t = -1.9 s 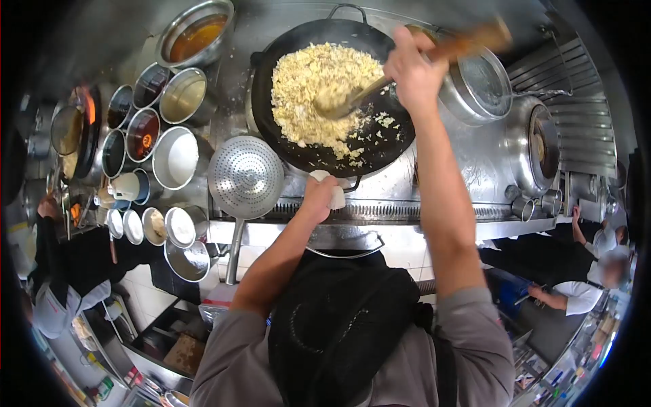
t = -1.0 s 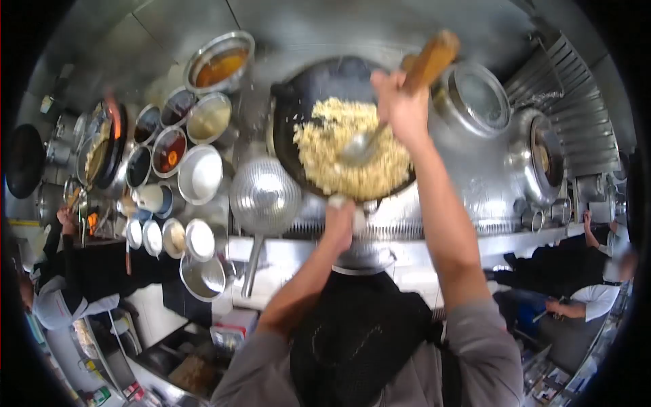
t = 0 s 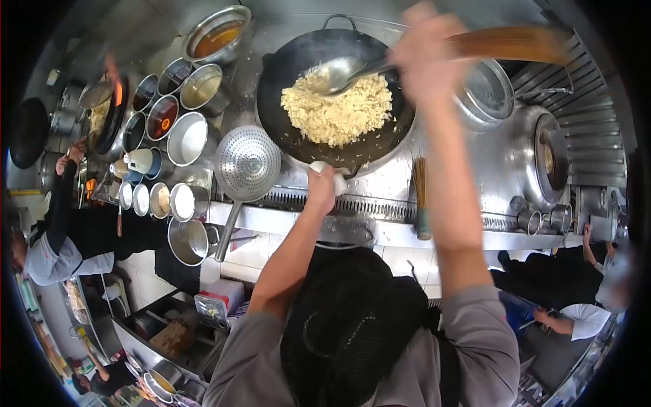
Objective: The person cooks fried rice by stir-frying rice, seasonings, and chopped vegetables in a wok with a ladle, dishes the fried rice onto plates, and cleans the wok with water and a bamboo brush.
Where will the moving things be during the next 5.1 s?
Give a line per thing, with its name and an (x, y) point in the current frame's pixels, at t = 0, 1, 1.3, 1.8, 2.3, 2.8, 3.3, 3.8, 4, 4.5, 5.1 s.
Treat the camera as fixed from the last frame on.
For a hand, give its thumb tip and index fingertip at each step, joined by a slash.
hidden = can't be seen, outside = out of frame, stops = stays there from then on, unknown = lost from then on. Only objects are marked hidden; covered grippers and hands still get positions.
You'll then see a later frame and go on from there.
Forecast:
black wok: (335, 102) (335, 94) (333, 92) (331, 94) (335, 95) (331, 91) (334, 93) (337, 114) (340, 137) (338, 153) (334, 100)
metal ladle with wooden handle: (402, 61) (421, 85) (361, 45) (315, 65) (381, 100) (389, 67) (330, 51) (379, 96) (416, 174) (442, 179) (378, 105)
white cloth: (330, 177) (327, 180) (325, 177) (327, 174) (326, 177) (322, 175) (320, 172) (326, 204) (342, 214) (341, 253) (338, 181)
left hand: (332, 165)/(331, 157) (329, 172)/(330, 160) (331, 169)/(330, 160) (330, 165)/(323, 161) (328, 168)/(324, 159) (327, 165)/(330, 160) (324, 167)/(324, 163) (328, 190)/(331, 186) (342, 206)/(344, 203) (344, 233)/(343, 224) (339, 172)/(337, 165)
right hand: (424, 43)/(427, 48) (407, 45)/(412, 59) outside/(367, 14) (257, 75)/(284, 80) (373, 82)/(377, 101) (411, 29)/(401, 48) (300, 21)/(316, 35) (351, 41)/(370, 65) (396, 142)/(409, 170) (439, 149)/(437, 175) (384, 94)/(396, 111)

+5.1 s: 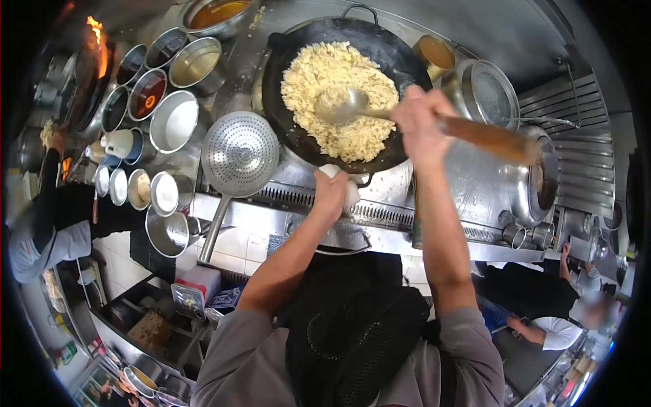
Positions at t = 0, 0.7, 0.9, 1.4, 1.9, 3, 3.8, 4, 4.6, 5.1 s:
black wok: (347, 96) (346, 93) (347, 91) (348, 92) (347, 92) (350, 104) (352, 163) (348, 132) (341, 95) (349, 93)
metal ladle with wooden handle: (412, 119) (455, 56) (370, 28) (403, 109) (434, 109) (443, 106) (477, 295) (437, 216) (571, 237) (382, 177)
white cloth: (341, 184) (330, 181) (329, 179) (329, 176) (326, 176) (329, 198) (348, 274) (351, 240) (336, 182) (329, 177)
left hand: (342, 175)/(341, 167) (335, 172)/(335, 161) (334, 169)/(333, 157) (332, 167)/(327, 160) (333, 167)/(335, 158) (333, 186)/(337, 180) (355, 251)/(354, 238) (350, 233)/(349, 221) (338, 170)/(336, 168) (332, 166)/(328, 160)
right hand: (421, 108)/(430, 129) (461, 7)/(470, 32) outside/(364, 8) (342, 88)/(357, 106) (445, 89)/(439, 99) (444, 55)/(452, 73) (475, 289)/(467, 289) (416, 191)/(422, 211) unknown

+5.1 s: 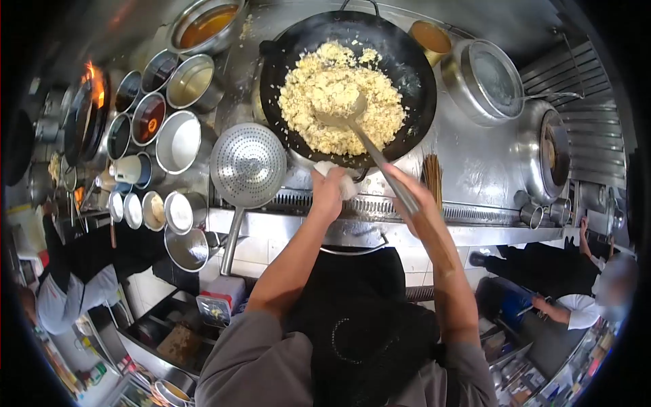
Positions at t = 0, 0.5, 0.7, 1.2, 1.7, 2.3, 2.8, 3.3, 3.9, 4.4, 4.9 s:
black wok: (348, 91) (348, 89) (347, 88) (346, 126) (344, 130) (342, 111) (340, 84) stops
metal ladle with wooden handle: (389, 175) (398, 169) (433, 153) (424, 217) (411, 254) (397, 206) (424, 149) (408, 141) (416, 143) (423, 145) (471, 164)
white cloth: (338, 179) (333, 178) (332, 177) (356, 220) (351, 246) (344, 225) (276, 228) (280, 234) stops
small steel vegetable bowl: hidden hidden hidden hidden hidden hidden hidden outside outside (260, 385) (325, 100)
left hand: (339, 167)/(335, 162) (339, 164)/(338, 161) (342, 162)/(343, 157) (357, 199)/(361, 199) (347, 236)/(350, 234) (347, 211)/(342, 202) (284, 225)/(277, 217) (257, 325)/(238, 333) outside (266, 383)/(252, 381) (290, 125)/(291, 117)
right hand: (394, 193)/(388, 170) (422, 213)/(417, 185) (446, 205)/(447, 176) (457, 248)/(447, 222) (452, 292)/(448, 271) (417, 254)/(418, 236) (438, 191)/(437, 170) (404, 165)/(393, 145) (357, 205)/(345, 181) (434, 178)/(435, 150) (492, 191)/(491, 172)

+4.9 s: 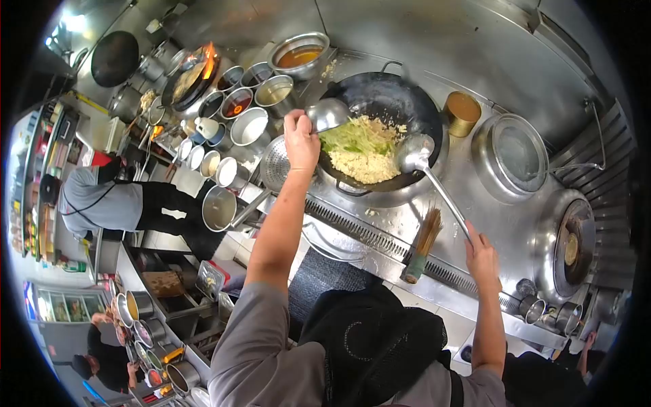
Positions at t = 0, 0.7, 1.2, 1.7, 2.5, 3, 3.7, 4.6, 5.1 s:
black wok: (378, 131) (378, 131) (378, 131) (378, 131) (378, 131) (378, 131) (378, 137) (375, 137) (364, 159)
metal ladle with wooden handle: (451, 209) (437, 192) (408, 194) (402, 191) (391, 186) (403, 177) (383, 160) (418, 189) (397, 222)
white cloth: (286, 220) (286, 220) (286, 220) (286, 220) (289, 214) (303, 194) (330, 189) (345, 195) (345, 222)
small steel vegetable bowl: (327, 116) (296, 174) (187, 379) outside hidden hidden hidden hidden hidden
left hand: (308, 129)/(307, 122) (277, 171)/(269, 166) (202, 381)/(204, 383) outside (297, 214)/(282, 208) (301, 179)/(306, 176) (331, 177)/(333, 178) (352, 183)/(358, 183) (347, 210)/(350, 211)
right hand: (469, 242)/(469, 220) (444, 225)/(450, 205) (399, 210)/(403, 197) (359, 210)/(362, 206) (405, 213)/(406, 196) (414, 217)/(416, 194) (393, 193)/(392, 170) (419, 233)/(425, 213) (411, 256)/(412, 231)

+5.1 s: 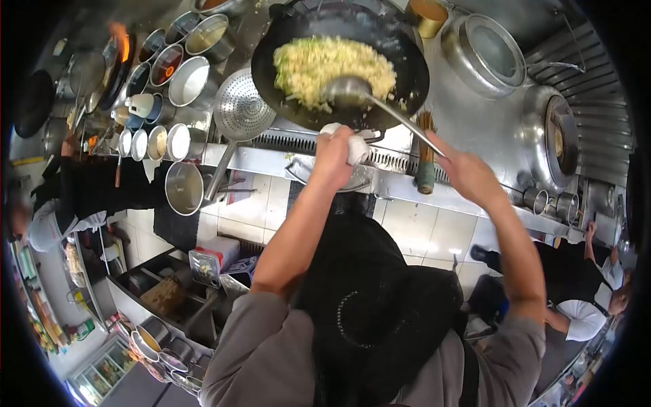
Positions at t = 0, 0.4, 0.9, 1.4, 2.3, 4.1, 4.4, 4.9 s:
black wok: (341, 71) (332, 74) (333, 105) (338, 79) (338, 91) (342, 47) (342, 48) (337, 47)
metal ladle with wooden handle: (412, 128) (395, 142) (374, 151) (391, 137) (399, 136) (435, 69) (415, 16) outside
white cloth: (348, 143) (328, 154) (324, 206) (336, 155) (335, 191) (338, 122) (334, 123) (327, 116)
left hand: (347, 129)/(349, 129) (333, 160)/(334, 157) (335, 183)/(335, 177) (335, 149)/(338, 147) (340, 168)/(339, 160) (341, 108)/(339, 105) (336, 113)/(337, 108) (333, 107)/(328, 101)
right hand: (439, 163)/(432, 135) (433, 197)/(429, 167) (401, 181)/(399, 153) (427, 180)/(419, 151) (419, 165)/(409, 144) (446, 37)/(439, 42) outside/(443, 3) outside

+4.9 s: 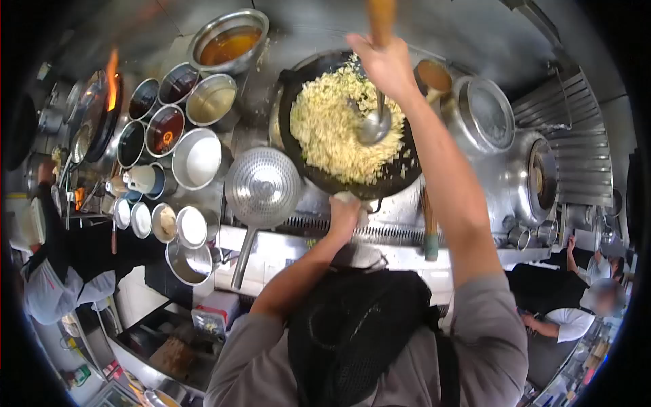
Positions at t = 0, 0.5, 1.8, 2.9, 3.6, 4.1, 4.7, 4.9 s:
black wok: (353, 126) (356, 126) (357, 124) (359, 181) (373, 171) (360, 124) (360, 123) (357, 132)
metal ladle with wooden handle: (380, 76) (406, 186) (393, 81) (476, 250) (474, 223) (425, 152) (398, 210) (409, 193)
white cloth: (350, 207) (354, 206) (348, 207) (358, 271) (373, 259) (353, 200) (352, 200) (358, 206)
left hand: (357, 199)/(351, 192) (358, 193)/(350, 189) (355, 199)/(350, 194) (361, 257)/(358, 251) (373, 247)/(373, 244) (354, 191)/(345, 187) (359, 189)/(356, 186) (356, 195)/(349, 193)
right hand: (352, 38)/(367, 57) (400, 141)/(393, 149) (379, 42)/(384, 62) (479, 228)/(471, 241) (471, 201)/(467, 216) (432, 116)/(436, 126) (410, 241)/(412, 214) (433, 226)/(426, 202)

